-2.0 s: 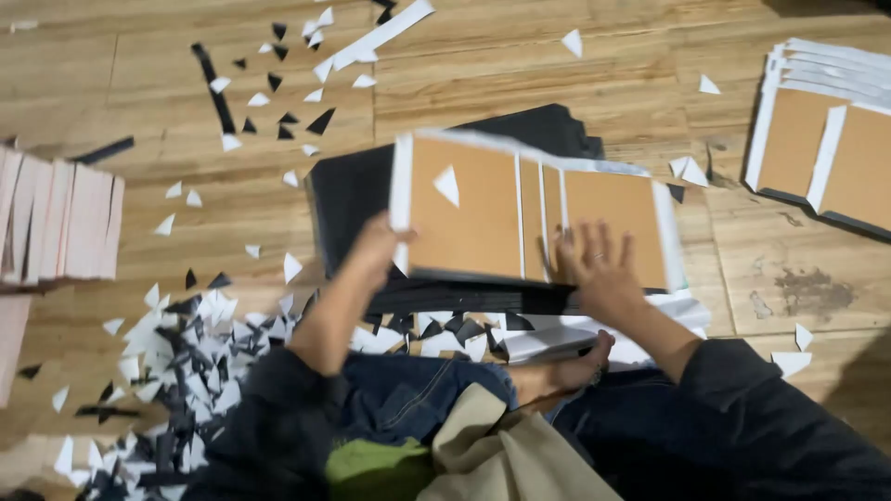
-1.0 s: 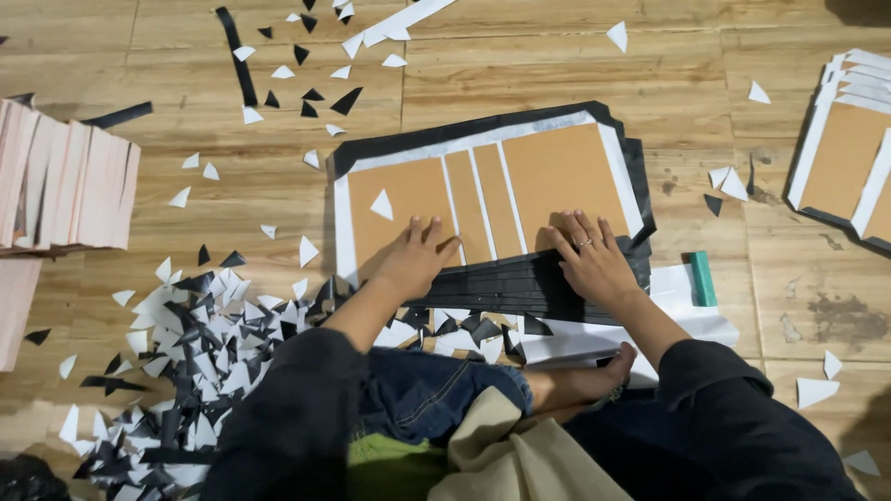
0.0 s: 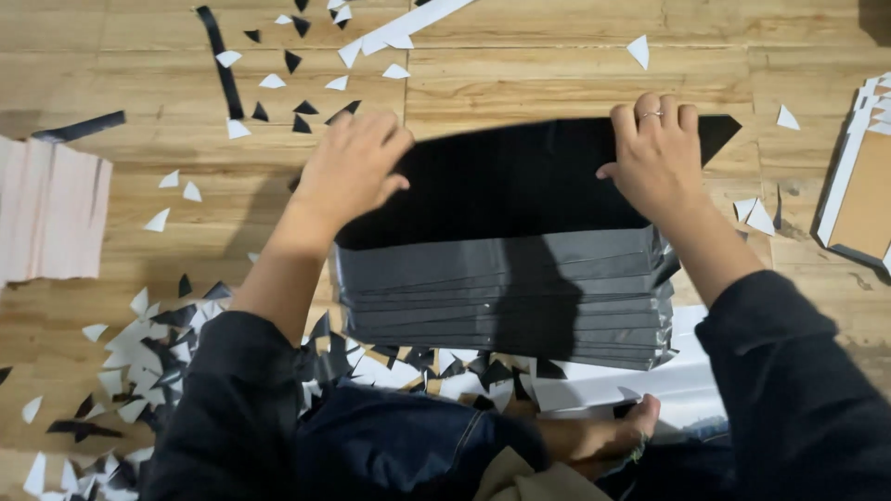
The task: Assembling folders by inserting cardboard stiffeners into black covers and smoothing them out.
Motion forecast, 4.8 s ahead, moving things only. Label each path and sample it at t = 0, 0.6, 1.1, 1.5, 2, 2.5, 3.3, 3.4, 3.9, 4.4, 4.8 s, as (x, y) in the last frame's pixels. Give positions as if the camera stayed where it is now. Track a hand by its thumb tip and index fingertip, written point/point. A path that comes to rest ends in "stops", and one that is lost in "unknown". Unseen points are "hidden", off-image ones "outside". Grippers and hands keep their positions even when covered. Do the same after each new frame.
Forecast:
black folder cover with brown cardboard panels: (512, 178) (488, 204) stops
green smoothing block: (726, 323) (726, 323) (726, 323) (726, 323) (682, 231) (623, 257) (588, 257) (619, 255) (547, 266) (474, 278) (635, 260)
left hand: (407, 183)/(399, 144) (408, 189)/(420, 130) (506, 259)/(498, 209) (465, 268)/(453, 214) (464, 275)/(454, 212) (464, 279)/(455, 215) (462, 278)/(453, 215) (459, 277)/(453, 213) (442, 260)/(451, 223) (437, 280)/(445, 227) (418, 302)/(445, 241)
right hand: (603, 176)/(629, 121) (569, 192)/(564, 128) (511, 228)/(528, 194) (608, 230)/(625, 199) (658, 239)/(703, 221) (617, 271)/(627, 259) (586, 275)/(589, 264) (615, 269)/(622, 258) (424, 319)/(413, 298) (478, 291)/(478, 287) (633, 275)/(639, 268)

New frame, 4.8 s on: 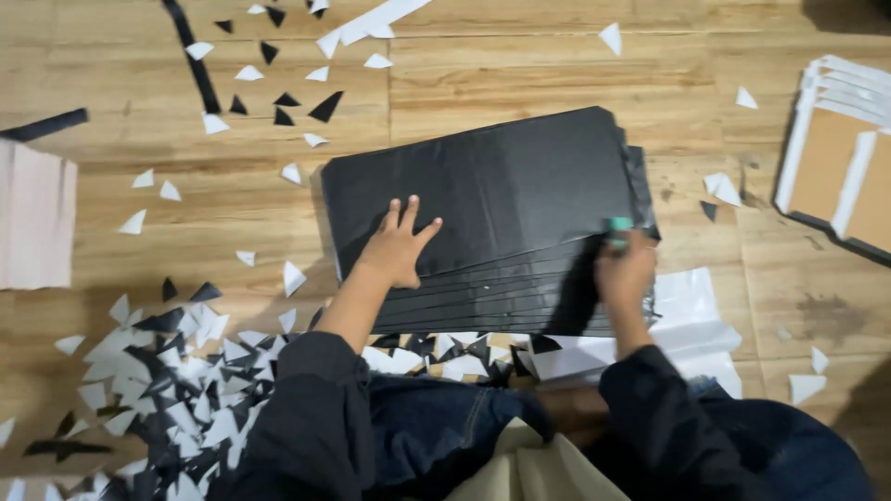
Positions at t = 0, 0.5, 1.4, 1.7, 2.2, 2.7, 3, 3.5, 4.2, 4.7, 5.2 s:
black folder cover with brown cardboard panels: (476, 192) (481, 168) (504, 269) stops
green smoothing block: (618, 232) (675, 277) (675, 277) (675, 277) (675, 277) (675, 277) (675, 277) (675, 277) (675, 277) (675, 277) (642, 189)
left hand: (413, 284)/(436, 222) (415, 234)/(428, 216) (418, 258)/(416, 208) (418, 256)/(415, 210) (446, 280)/(422, 217) (446, 290)/(446, 216) (487, 269)/(472, 214) (535, 265)/(522, 195) (533, 264)/(520, 200) (535, 268)/(522, 204) (529, 272)/(521, 207)
right hand: (615, 247)/(621, 240) (566, 219)/(558, 196) (543, 206)/(542, 195) (503, 214)/(502, 201) (449, 228)/(450, 213) (529, 253)/(530, 200) (527, 249)/(531, 209) (554, 239)/(559, 195) (546, 231)/(582, 177) (606, 215)/(635, 200) (636, 207)/(653, 190)

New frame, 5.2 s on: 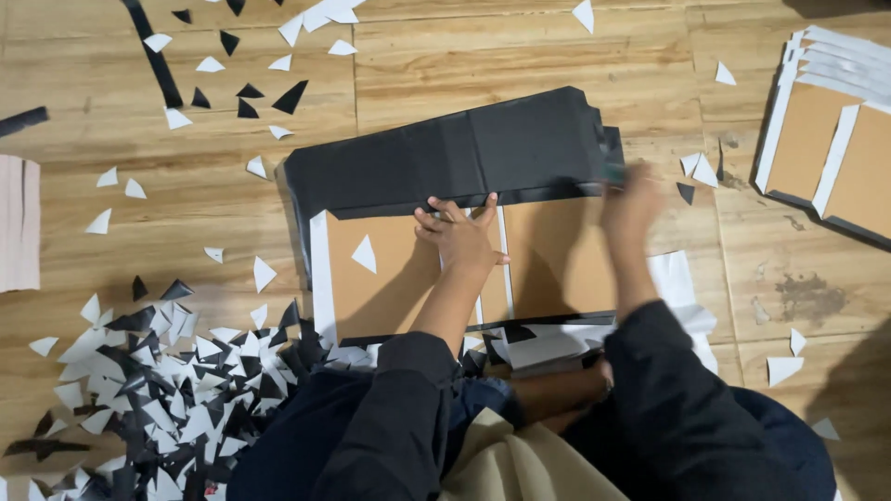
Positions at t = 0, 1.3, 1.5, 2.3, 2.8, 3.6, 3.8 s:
black folder cover with brown cardboard panels: (476, 264) (474, 266) (474, 265) (472, 270) (471, 280) (439, 156) (446, 172)
green smoothing block: (613, 170) (425, 198) (363, 208) (672, 268) stops
left hand: (501, 260)/(490, 194) (402, 270)/(383, 220) (383, 266)/(373, 228) (402, 272)/(381, 208) (398, 283)/(377, 209) (298, 219)/(307, 225) (361, 253)/(357, 259)
right hand: (611, 187)/(627, 170) (442, 218)/(434, 214) (390, 221)/(384, 223) (590, 227)/(581, 182) (600, 228)/(583, 200) (654, 163)/(644, 171) (600, 199)/(597, 204)

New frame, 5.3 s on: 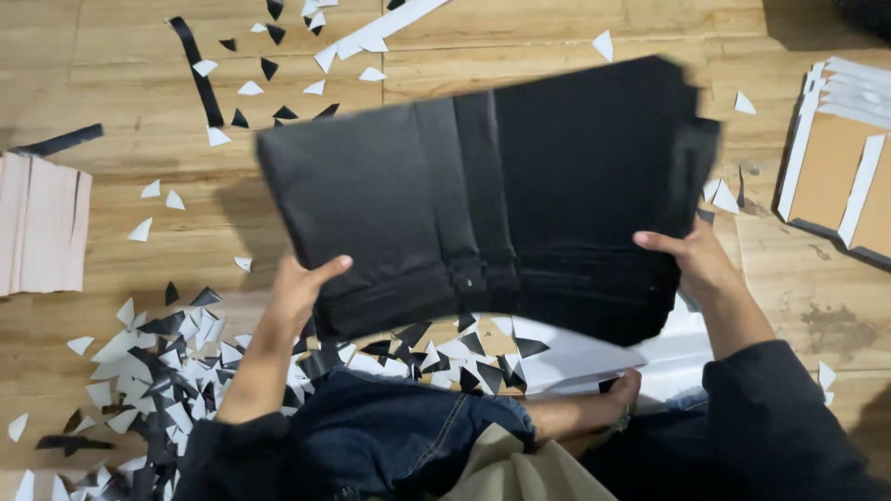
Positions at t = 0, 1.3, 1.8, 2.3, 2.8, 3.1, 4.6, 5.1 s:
stack of black folder covers: (484, 212) (495, 237) (494, 239) (493, 241) stops
left hand: (350, 260)/(338, 244) (445, 321)/(448, 198) (473, 273)/(477, 201) (469, 267)/(465, 224) (460, 263)/(445, 235) (468, 261)/(459, 220) (458, 259)/(476, 224) (494, 252)/(479, 223)
right hand: (636, 239)/(646, 202) (646, 252)/(702, 179) (549, 261)/(547, 218) (555, 253)/(562, 223) (605, 249)/(608, 219) (654, 252)/(670, 216) (580, 252)/(584, 214) (579, 241)/(583, 213)

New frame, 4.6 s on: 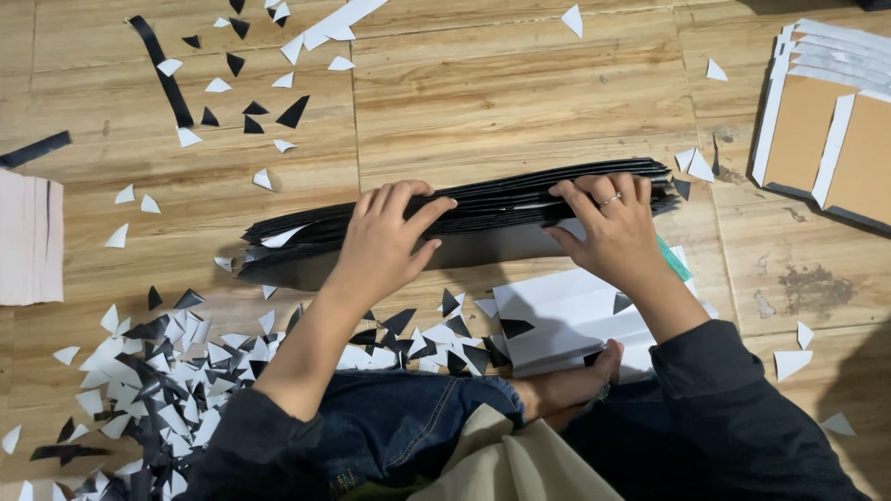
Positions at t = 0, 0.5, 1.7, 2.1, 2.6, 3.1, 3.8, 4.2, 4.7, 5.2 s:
left hand: (433, 241)/(447, 205) (468, 232)/(450, 203) (476, 236)/(441, 221) (471, 229)/(451, 209) (485, 225)/(499, 188) (403, 237)/(375, 197) (382, 233)/(339, 195) stops
right hand: (555, 227)/(555, 187) (553, 216)/(554, 188) (572, 207)/(587, 195) (571, 204)/(574, 192) (514, 217)/(508, 184) (561, 210)/(566, 176) (609, 205)/(632, 183) (613, 204)/(627, 181) (602, 212)/(611, 182) (605, 215)/(605, 184)

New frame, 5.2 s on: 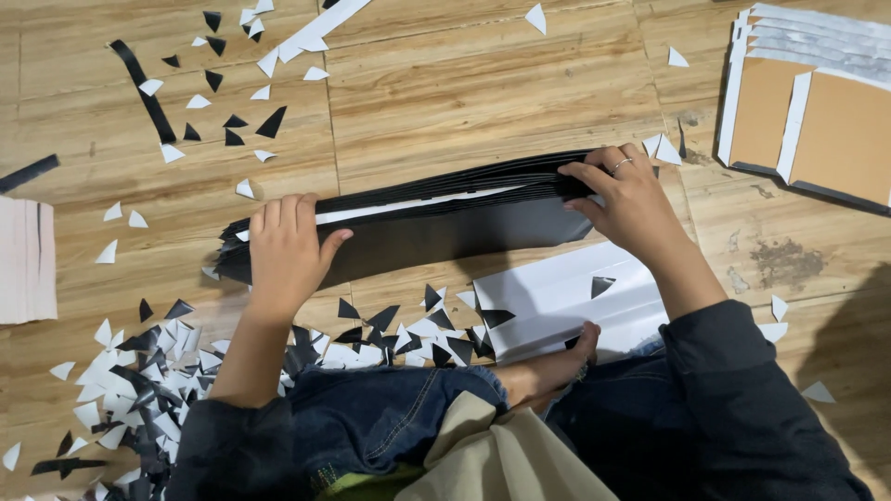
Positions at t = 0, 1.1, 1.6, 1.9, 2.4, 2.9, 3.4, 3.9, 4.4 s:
left hand: (353, 232)/(314, 200) (355, 233)/(314, 202) (352, 239)/(316, 208) (355, 244)/(318, 212) (352, 250)/(317, 218) (346, 256)/(318, 218) (351, 249)/(318, 216) stops
right hand: (568, 200)/(565, 169) (608, 212)/(631, 177) (612, 219)/(623, 179) (604, 219)/(609, 168) (584, 194)/(579, 192) (583, 201)/(583, 195) (526, 217)/(536, 186) (533, 212)/(541, 182) (539, 214)/(540, 186)

